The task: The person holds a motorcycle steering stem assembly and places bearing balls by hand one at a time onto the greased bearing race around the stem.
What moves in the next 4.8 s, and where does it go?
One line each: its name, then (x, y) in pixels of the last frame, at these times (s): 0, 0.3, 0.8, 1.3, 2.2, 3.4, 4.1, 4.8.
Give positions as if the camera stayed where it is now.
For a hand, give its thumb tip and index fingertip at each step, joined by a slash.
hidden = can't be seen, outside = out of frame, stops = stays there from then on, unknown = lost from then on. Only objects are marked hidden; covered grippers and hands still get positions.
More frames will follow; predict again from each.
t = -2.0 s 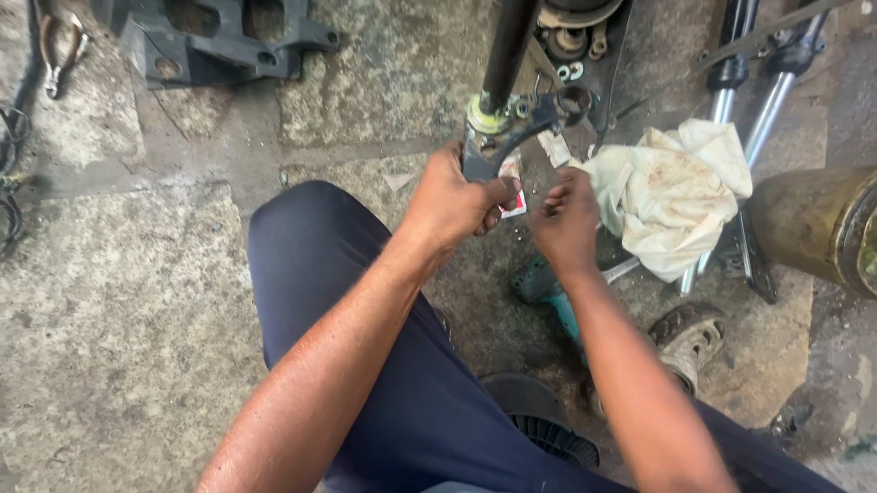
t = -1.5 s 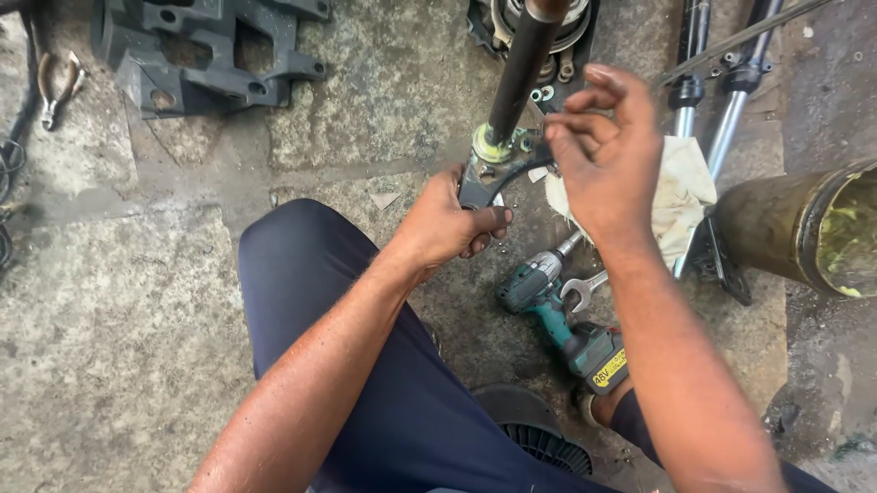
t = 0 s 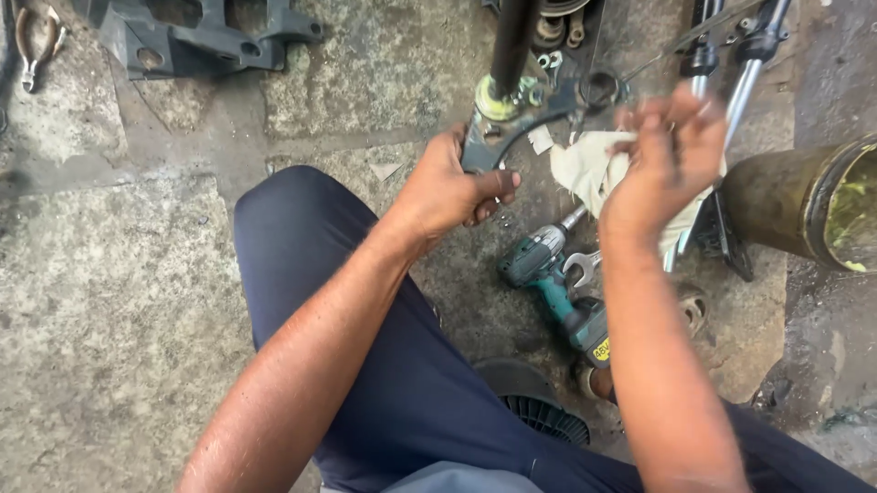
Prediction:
steering stem assembly with triple clamp: (502, 90) (481, 82) (486, 79) (511, 94) (535, 103) (531, 102) (530, 96) (511, 85)
stained white rag: (592, 167) (592, 167) (592, 167) (592, 167) (592, 167) (592, 167) (592, 167) (650, 164)
left hand: (518, 178)/(503, 153) (510, 161)/(491, 141) (512, 165)/(492, 137) (522, 184)/(508, 160) (533, 199)/(519, 162) (534, 199)/(520, 160) (533, 190)/(518, 157) (530, 162)/(514, 142)
right hand: (634, 119)/(654, 104) (530, 180)/(533, 163) (518, 179)/(526, 147) (662, 93)/(718, 46) (583, 95)/(609, 3) (566, 108)/(612, 18) (585, 103)/(640, 19) (654, 201)/(688, 186)

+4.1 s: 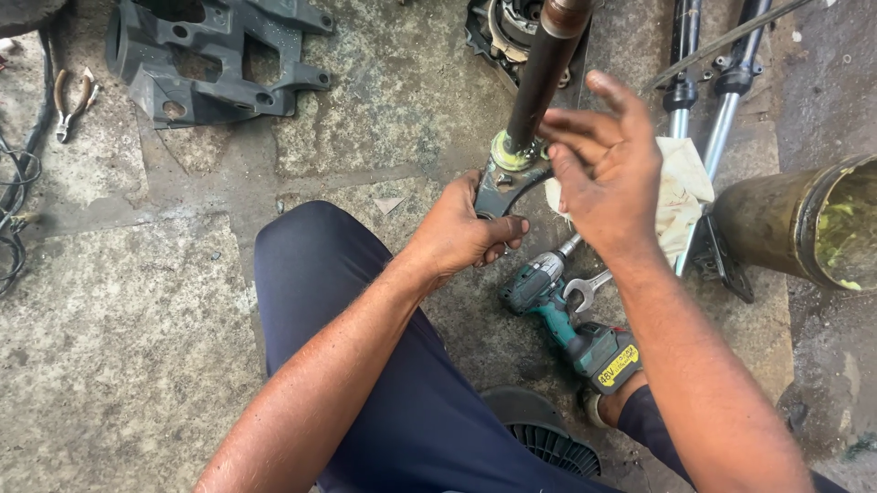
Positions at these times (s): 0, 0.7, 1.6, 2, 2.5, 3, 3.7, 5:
steering stem assembly with triple clamp: (518, 141) (499, 132) (487, 126) (491, 129) (504, 135) (514, 140) (514, 141) (519, 146)
stained white rag: (677, 194) (642, 197) (649, 218) stops
left hand: (525, 224)/(510, 195) (521, 199)/(506, 181) (511, 196)/(489, 175) (512, 205)/(493, 187) (524, 210)/(503, 191) (524, 223)/(510, 195) stops
right hand: (567, 145)/(609, 73) (650, 230)/(682, 215) (511, 250)/(519, 225) (503, 247)/(507, 221) (582, 193)/(621, 166) (528, 168)/(570, 128) (525, 166)/(581, 124) (548, 184)/(608, 129)

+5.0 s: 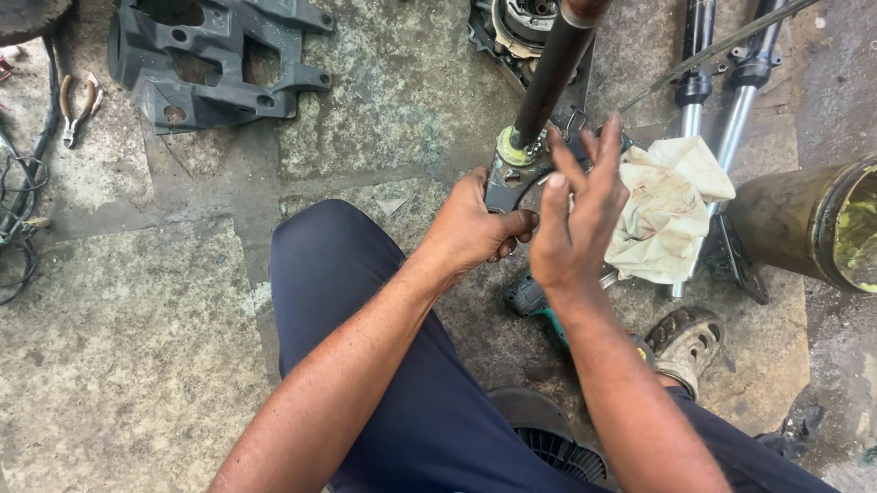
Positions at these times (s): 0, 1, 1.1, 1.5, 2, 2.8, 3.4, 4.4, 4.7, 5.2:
steering stem assembly with triple clamp: (522, 138) (529, 141) (514, 130) (486, 104) (488, 106) (503, 119) (625, 286) (555, 243) (546, 259) (566, 276)
left hand: (533, 220)/(514, 193) (535, 220)/(522, 199) (528, 207)/(513, 187) (513, 180)/(495, 160) (512, 183)/(494, 162) (521, 203)/(511, 191) (574, 374)/(565, 293) (454, 197)/(549, 168) (458, 207)/(548, 203) (472, 214)/(536, 235)
right hand: (552, 176)/(612, 120) (580, 168)/(647, 129) (614, 178)/(655, 162) (517, 239)/(516, 233) (510, 241)/(506, 235) (566, 219)/(564, 214) (715, 283)/(715, 283) (664, 311)/(662, 298) (610, 291)/(612, 274) (593, 312)/(604, 299)

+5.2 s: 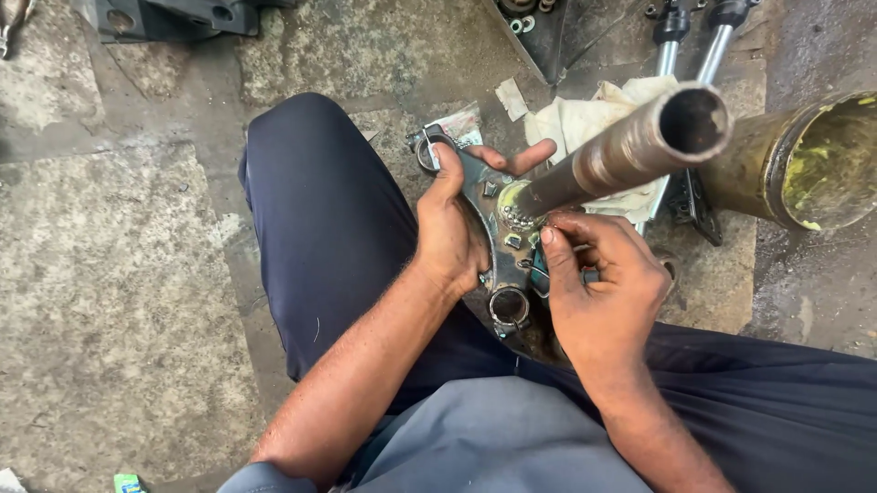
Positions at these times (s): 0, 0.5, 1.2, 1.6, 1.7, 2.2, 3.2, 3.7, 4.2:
steering stem assembly with triple clamp: (525, 203) (529, 206) (512, 201) (497, 196) (476, 182) (406, 150) (409, 139) (414, 143) (426, 144)
left hand: (434, 143)/(496, 163) (436, 149)/(498, 170) (418, 154)/(481, 170) (390, 156)/(454, 165) (362, 154)/(426, 159) (289, 143)/(356, 134) (294, 130)/(361, 125) (303, 133)/(367, 129) (325, 119)/(393, 114)
right hand: (547, 232)/(558, 220) (544, 235)/(560, 216) (543, 250)/(558, 220) (543, 262)/(539, 247) (600, 212)/(598, 202) (483, 151)/(484, 137) (466, 143)/(476, 123) (465, 148)/(478, 139) (472, 115)/(477, 103)

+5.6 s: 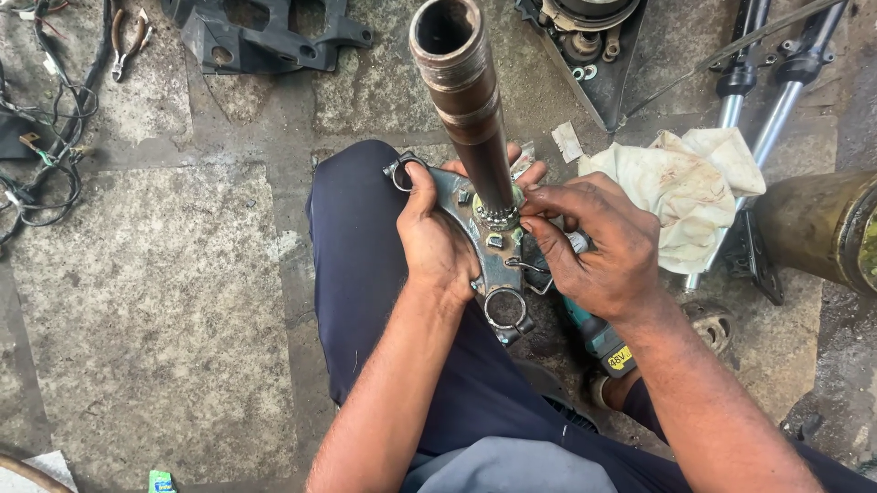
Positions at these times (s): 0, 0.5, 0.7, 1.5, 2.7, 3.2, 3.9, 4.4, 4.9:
steering stem assembly with triple clamp: (496, 203) (451, 195) (461, 194) (478, 199) (488, 204) (493, 202) stops
left hand: (404, 163)/(478, 160) (358, 172)/(430, 148) (365, 170)/(432, 168) (386, 170)/(450, 171) (394, 171)/(458, 179) (397, 171)/(459, 177) (396, 169)/(463, 177) stops
right hand: (530, 217)/(540, 192) (518, 188)/(522, 174) (515, 186)/(522, 174) (536, 188)/(548, 170) (527, 211)/(538, 196) (534, 213)/(536, 205) (543, 217)/(541, 210) (533, 223)/(539, 226) (537, 229)/(542, 233)

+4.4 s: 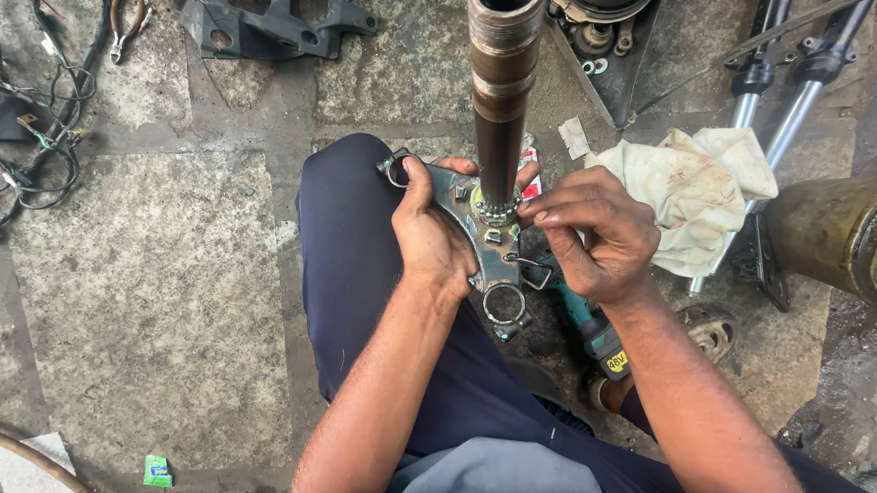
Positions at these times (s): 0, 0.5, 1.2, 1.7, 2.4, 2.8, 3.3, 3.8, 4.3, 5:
steering stem assembly with triple clamp: (497, 196) (500, 194) (500, 195) (503, 195) (509, 193) (513, 192) (513, 192) (516, 194) stops
left hand: (400, 156)/(469, 167) (402, 156)/(471, 167) (403, 157)/(471, 168) (403, 159)/(469, 168) (410, 161)/(468, 172) (413, 161)/(471, 172) (415, 162)/(471, 171) stops
right hand: (536, 217)/(542, 221) (540, 224)/(545, 227) (544, 219)/(547, 227) (532, 229)/(534, 235) (538, 246)/(522, 237) (531, 251)/(519, 239) (537, 248)/(521, 238) (541, 257)/(529, 247) (540, 259)/(529, 248) (528, 265)/(518, 248)

